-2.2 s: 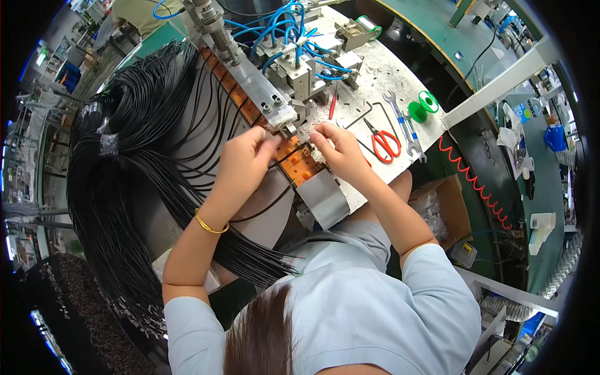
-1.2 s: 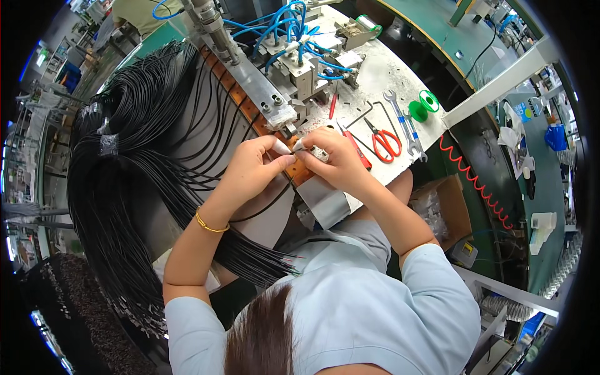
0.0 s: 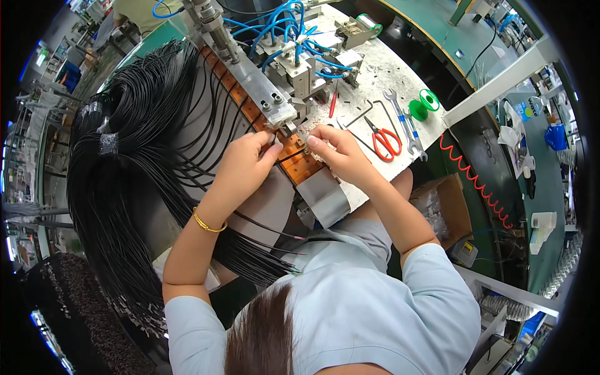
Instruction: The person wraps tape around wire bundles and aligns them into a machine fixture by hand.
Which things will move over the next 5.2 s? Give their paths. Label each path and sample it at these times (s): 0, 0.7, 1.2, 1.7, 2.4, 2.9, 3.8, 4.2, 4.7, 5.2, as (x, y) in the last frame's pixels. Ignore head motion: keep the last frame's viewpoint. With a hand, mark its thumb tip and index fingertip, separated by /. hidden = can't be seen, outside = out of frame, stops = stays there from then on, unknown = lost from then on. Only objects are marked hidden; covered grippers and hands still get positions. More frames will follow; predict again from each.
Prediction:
left hand: (281, 155)/(271, 157) (296, 161)/(287, 159) (289, 154)/(285, 159) (293, 190)/(286, 187) (283, 161)/(274, 159) (292, 160)/(288, 157) (294, 155)/(290, 158) (278, 158)/(275, 159) (290, 204)/(287, 200) (291, 155)/(291, 157)

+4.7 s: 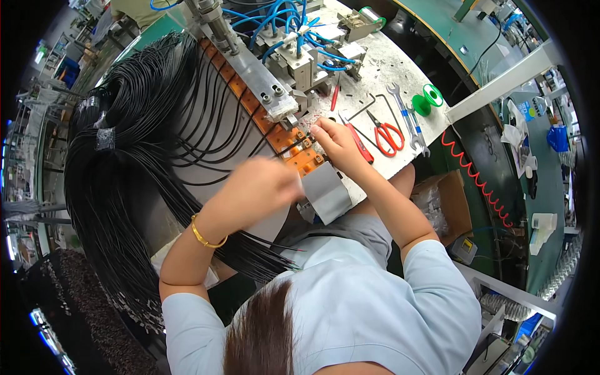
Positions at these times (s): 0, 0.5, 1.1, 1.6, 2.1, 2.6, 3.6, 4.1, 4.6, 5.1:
handful of small white connectors: hidden (321, 147) (323, 155) hidden hidden hidden (316, 151) (321, 147) (328, 137) (313, 151)
left hand: (290, 199)/(286, 195) (291, 150)/(291, 151) (290, 149)/(287, 156) (296, 150)/(292, 152) (286, 155)/(278, 154) (299, 241)/(292, 231) (289, 150)/(281, 156) (282, 137)/(275, 145) (288, 151)/(281, 157) (287, 149)/(281, 155)
right hand: (313, 129)/(317, 138) (306, 143)/(309, 137) (306, 151)/(312, 147) (312, 130)/(313, 136) (310, 127)/(318, 134) (326, 117)/(330, 129) (300, 148)/(304, 143) (311, 128)/(314, 136) (307, 131)/(315, 131) (297, 149)/(301, 144)

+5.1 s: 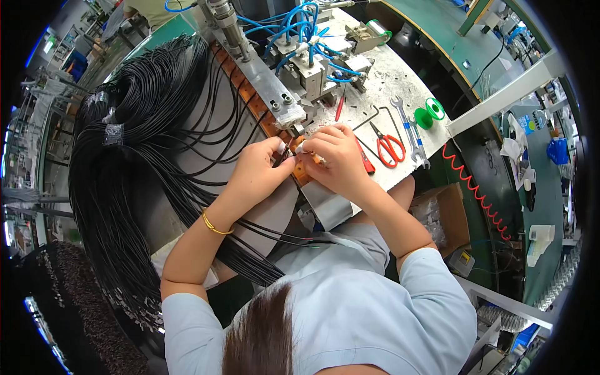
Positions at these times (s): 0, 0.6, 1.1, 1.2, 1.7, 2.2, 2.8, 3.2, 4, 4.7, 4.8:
handful of small white connectors: (319, 159) hidden hidden hidden hidden (324, 153) (329, 153) hidden hidden hidden hidden
left hand: (294, 156)/(288, 161) (286, 140)/(279, 150) (289, 160)/(282, 156) (288, 160)/(281, 155) (292, 157)/(283, 158) (296, 158)/(290, 159) (300, 159)/(297, 159) (294, 154)/(287, 156) (296, 156)/(288, 158) (303, 161)/(297, 161) (303, 160)/(297, 159)
right hand: (304, 156)/(307, 152) (315, 140)/(319, 144) (321, 137)/(329, 146) (320, 138)/(330, 146) (317, 137)/(327, 141) (307, 156)/(306, 148) (308, 153)/(308, 145) (311, 144)/(314, 143) (317, 139)/(323, 139) (312, 150)/(312, 143) (312, 149)/(314, 143)

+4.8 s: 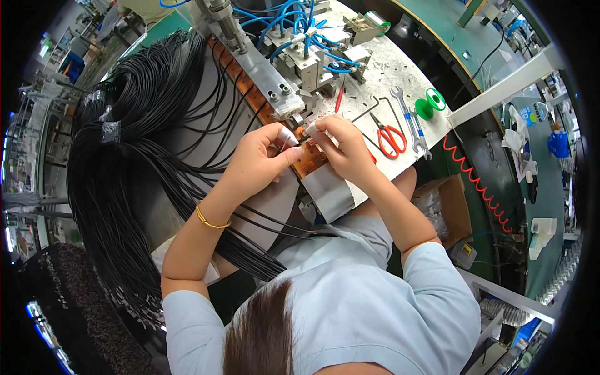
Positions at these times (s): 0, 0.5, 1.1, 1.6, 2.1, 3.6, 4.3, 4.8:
left hand: (302, 151)/(296, 151) (301, 149)/(293, 148) (289, 152)/(282, 151) (287, 150)/(278, 146) (299, 153)/(290, 153) (290, 146)/(289, 144) (298, 149)/(298, 152) (288, 140)/(288, 139)
right hand: (311, 140)/(313, 133) (309, 139)/(311, 138) (316, 130)/(320, 133) (313, 128)/(320, 132) (306, 140)/(312, 136) (317, 128)/(323, 135) (310, 133)/(315, 140) (315, 128)/(318, 133)

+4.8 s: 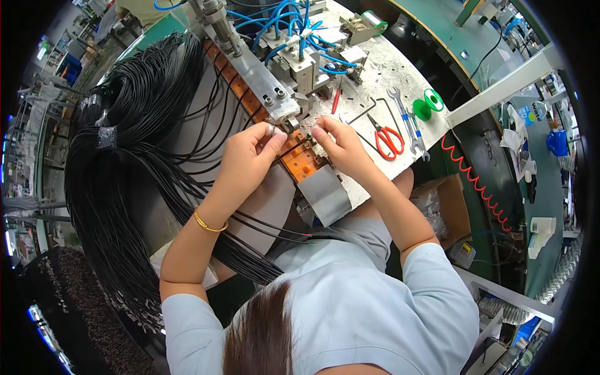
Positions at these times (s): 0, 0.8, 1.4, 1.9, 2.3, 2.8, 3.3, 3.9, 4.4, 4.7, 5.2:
left hand: (284, 144)/(284, 142) (294, 158)/(293, 155) (291, 156)/(286, 158) (297, 209)/(294, 205) (291, 155)/(291, 156) (296, 154)/(292, 157) (285, 157)/(279, 155) (303, 204)/(302, 198) (296, 165)/(290, 165) (298, 164)/(295, 165) (291, 159)/(289, 160)
right hand: (311, 131)/(314, 136) (305, 145)/(307, 142) (304, 144)/(307, 144) (309, 133)/(317, 140) (304, 146)/(306, 141) (306, 146)/(306, 138) (313, 130)/(319, 134) (303, 175)/(307, 171) (299, 312)/(301, 328) (257, 312)/(250, 319) (275, 268)/(264, 260)

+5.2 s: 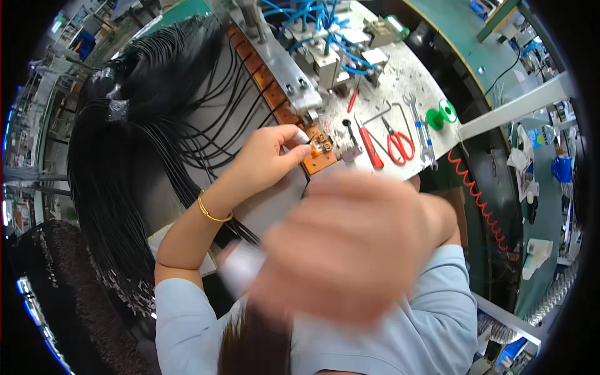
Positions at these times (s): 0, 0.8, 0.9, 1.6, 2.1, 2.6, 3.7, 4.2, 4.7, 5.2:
bunch of black cables: (239, 232) (239, 232) (239, 232) (239, 232) (239, 232) (246, 286) (293, 151) (307, 115) (309, 115) (311, 118)
left hand: (310, 151)/(306, 152) (309, 148)/(305, 148) (309, 147)/(304, 146) (313, 146)/(312, 148) (295, 149)/(288, 143) (259, 235)/(251, 219) (294, 141)/(289, 157) (314, 145)/(305, 145) (312, 147)/(306, 145) (308, 138)/(298, 132)
right hand: (293, 259)/(285, 249) (320, 143)/(323, 136) (321, 142)/(323, 135) (325, 134)/(326, 139) (329, 126)/(331, 134) (361, 131)/(357, 142) (313, 142)/(315, 135) (317, 143)/(319, 136) (327, 135)/(327, 136) (329, 133)/(333, 139)

